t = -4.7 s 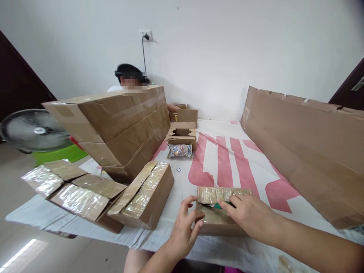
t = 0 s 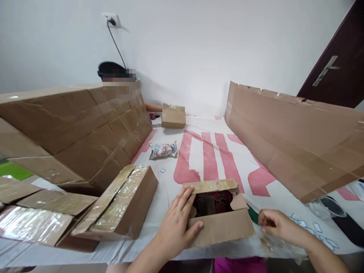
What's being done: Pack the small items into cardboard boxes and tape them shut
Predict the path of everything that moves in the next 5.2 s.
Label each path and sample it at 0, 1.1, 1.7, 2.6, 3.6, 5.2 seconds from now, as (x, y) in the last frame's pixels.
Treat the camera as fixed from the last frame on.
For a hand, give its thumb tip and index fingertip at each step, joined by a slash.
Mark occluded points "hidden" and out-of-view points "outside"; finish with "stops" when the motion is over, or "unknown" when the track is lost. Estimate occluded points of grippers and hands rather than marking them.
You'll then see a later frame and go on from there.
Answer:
taped cardboard box: (217, 212) (208, 205) (208, 204) hidden (209, 203) (211, 206)
left hand: (200, 220)/(198, 195) (189, 203)/(185, 220) (190, 205)/(185, 221) unknown
right hand: (262, 226)/(261, 225) (223, 207)/(216, 204) (222, 202)/(221, 208) unknown

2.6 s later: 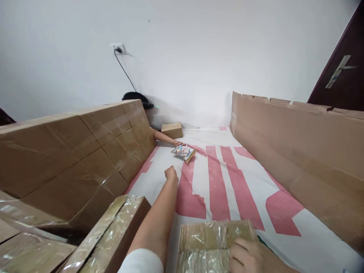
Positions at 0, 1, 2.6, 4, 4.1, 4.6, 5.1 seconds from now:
taped cardboard box: hidden (218, 259) (221, 264) (226, 256) (225, 256) outside outside

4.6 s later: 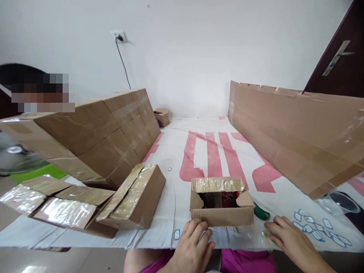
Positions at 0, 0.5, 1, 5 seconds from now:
taped cardboard box: (221, 201) (222, 205) (217, 199) (168, 120)
red snack packet: (226, 199) (226, 199) (211, 196) (169, 142)
left hand: (210, 241)/(214, 234) (214, 214)/(210, 213) (208, 231)/(205, 213) unknown
right hand: (273, 232)/(264, 227) (248, 199)/(240, 196) (220, 198)/(215, 190) (162, 152)/(161, 149)

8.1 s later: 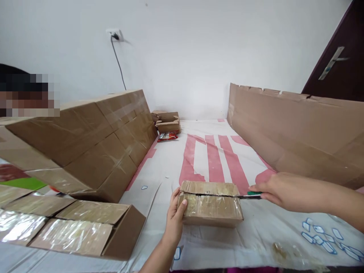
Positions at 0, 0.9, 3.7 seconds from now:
green utility knife: (253, 194) (263, 213) (263, 213)
taped cardboard box: (210, 202) (215, 209) (181, 175)
pack of wet wipes: hidden (209, 207) (228, 210)
left hand: (185, 199)/(187, 191) (182, 235)/(197, 233) (170, 197)/(166, 194)
right hand: (263, 188)/(258, 184) (223, 218)/(214, 216) (233, 221)/(230, 199)

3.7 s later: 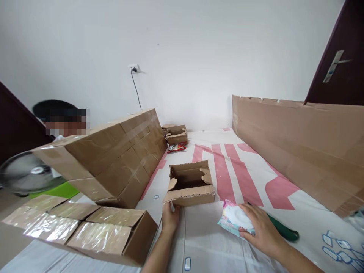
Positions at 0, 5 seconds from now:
taped cardboard box: (190, 184) (174, 144)
pack of wet wipes: (237, 219) (173, 156)
taped cardboard box: (31, 211) (41, 219)
left hand: (180, 206)/(176, 203) (55, 212)/(48, 212)

